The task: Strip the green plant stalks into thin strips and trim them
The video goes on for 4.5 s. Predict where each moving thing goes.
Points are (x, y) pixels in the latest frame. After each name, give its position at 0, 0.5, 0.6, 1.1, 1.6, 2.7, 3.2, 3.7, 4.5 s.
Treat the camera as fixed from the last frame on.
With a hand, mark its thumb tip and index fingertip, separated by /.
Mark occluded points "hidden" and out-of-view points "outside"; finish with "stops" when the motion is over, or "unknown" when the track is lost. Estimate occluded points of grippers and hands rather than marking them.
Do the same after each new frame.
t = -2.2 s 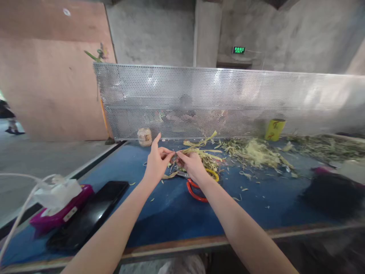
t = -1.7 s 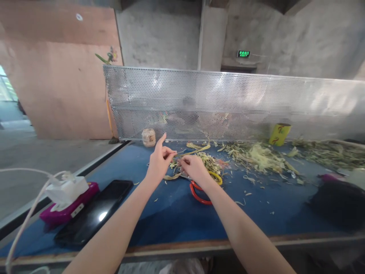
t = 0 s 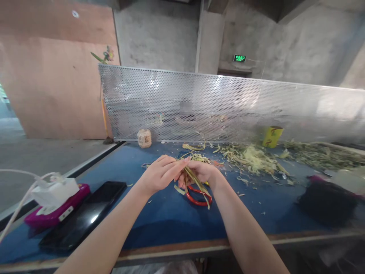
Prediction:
green plant stalk split into thin strips: (194, 179) (202, 185) (202, 185) (205, 187) (195, 175) (194, 178) (194, 177) (195, 179) (193, 174)
left hand: (178, 170)/(189, 159) (185, 178)/(200, 170) (186, 180)/(202, 172) (189, 183)/(204, 177) (177, 161)/(181, 146) (177, 155)/(164, 134) (178, 156)/(168, 136) (179, 156)/(168, 136) (178, 157)/(160, 142)
right hand: (181, 167)/(178, 178) (182, 179)/(190, 187) (183, 183)/(189, 190) (181, 172)/(181, 175) (184, 152)/(185, 153) (180, 156)/(178, 158) (180, 157)/(180, 159) (178, 160)/(176, 167) (180, 155)/(174, 153)

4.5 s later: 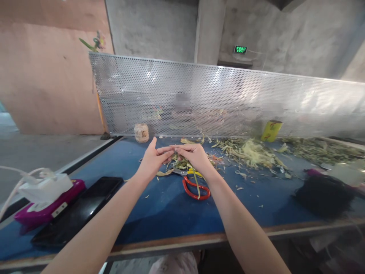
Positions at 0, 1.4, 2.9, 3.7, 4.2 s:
green plant stalk split into thin strips: (191, 169) (188, 171) (178, 162) (186, 176) (191, 174)
left hand: (175, 152)/(156, 136) (169, 153)/(147, 131) (171, 160)/(156, 137) (172, 156)/(147, 138) (172, 155)/(151, 138)
right hand: (177, 150)/(171, 147) (173, 153)/(170, 153) (175, 157)/(173, 155) (172, 155)/(169, 157) (170, 155)/(171, 154)

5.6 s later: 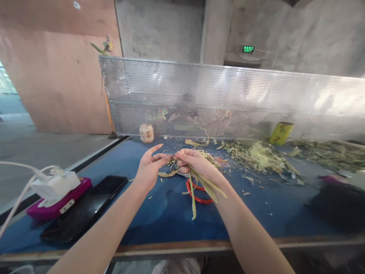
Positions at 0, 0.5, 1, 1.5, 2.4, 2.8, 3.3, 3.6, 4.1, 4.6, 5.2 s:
green plant stalk split into thin strips: (196, 177) (195, 185) (197, 181) (195, 181) (189, 176) (189, 177) (179, 182) (181, 177) (188, 179) stops
left hand: (172, 156)/(163, 146) (169, 157)/(159, 143) (171, 155)/(164, 143) (170, 154)/(158, 140) (169, 154)/(157, 140) (169, 154)/(155, 139) (168, 154)/(155, 146) (167, 153)/(158, 148) (172, 160)/(172, 151) (175, 165)/(174, 157) (174, 164)/(174, 146)
right hand: (177, 153)/(183, 159) (170, 166)/(179, 170) (173, 158)/(180, 164) (171, 162)/(174, 157) (175, 154)/(176, 159) (172, 157)/(179, 162) (173, 159)/(180, 164) (174, 156)/(178, 161) (175, 152)/(177, 158) (171, 156)/(175, 149) (177, 151)/(175, 150)

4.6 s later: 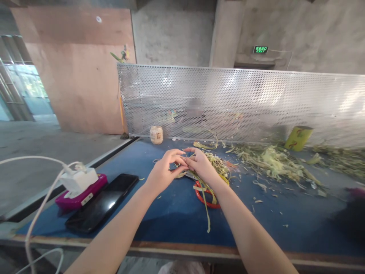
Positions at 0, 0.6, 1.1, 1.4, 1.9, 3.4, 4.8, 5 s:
green plant stalk split into thin strips: (200, 183) (199, 183) (197, 182) (196, 183) (196, 188) (191, 185) (197, 184) (199, 188)
left hand: (185, 166)/(184, 158) (184, 165)/(184, 147) (181, 162)/(181, 152) (182, 164)/(186, 158) (182, 165)/(186, 157) (181, 160)/(153, 143) (180, 163)/(176, 144) (182, 161)/(169, 143)
right hand: (182, 157)/(185, 151) (187, 152)/(185, 152) (184, 162)/(185, 161) (186, 161)/(186, 155) (184, 166)/(183, 165) (183, 159)/(182, 160) (187, 163)/(184, 165) (185, 163)/(183, 165)

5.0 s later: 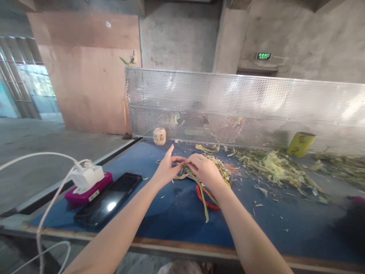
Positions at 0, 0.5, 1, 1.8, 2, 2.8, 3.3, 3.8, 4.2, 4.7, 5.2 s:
green plant stalk split into thin strips: (201, 189) (200, 187) (195, 182) (197, 179) (200, 179) (191, 182) (180, 183) (180, 182) (180, 182) (186, 190) (184, 189)
left hand: (185, 162)/(173, 145) (184, 162)/(174, 147) (177, 159)/(169, 141) (176, 158)/(178, 149) (182, 160)/(184, 150) (189, 163)/(176, 141) (185, 159)/(170, 141) (183, 158)/(169, 142) (183, 157)/(168, 139) (185, 161)/(180, 140) (181, 155)/(168, 136)
right hand: (188, 164)/(186, 166) (189, 163)/(188, 165) (183, 166)/(183, 169) (185, 161)/(187, 163) (187, 158)/(189, 161) (187, 158)/(188, 160) (185, 161)/(183, 159) (187, 158)/(186, 150) (188, 158)/(186, 155) (186, 165)/(186, 165) (187, 163)/(186, 165)

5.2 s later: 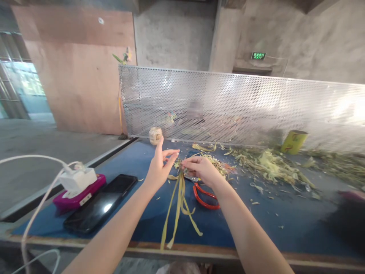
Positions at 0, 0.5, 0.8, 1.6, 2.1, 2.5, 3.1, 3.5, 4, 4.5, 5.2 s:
green plant stalk split into thin strips: (181, 190) (175, 184) (175, 184) (176, 188) (178, 185) (175, 184) (173, 188) (177, 186) (172, 184) (170, 185) (166, 188)
left hand: (177, 155)/(163, 136) (182, 160)/(165, 147) (181, 161)/(164, 148) (182, 167)/(178, 140) (183, 163)/(170, 143) (182, 162)/(164, 151) (180, 167)/(167, 142) (179, 163)/(164, 143) (181, 160)/(168, 146) (178, 161)/(166, 147) (173, 162)/(168, 144)

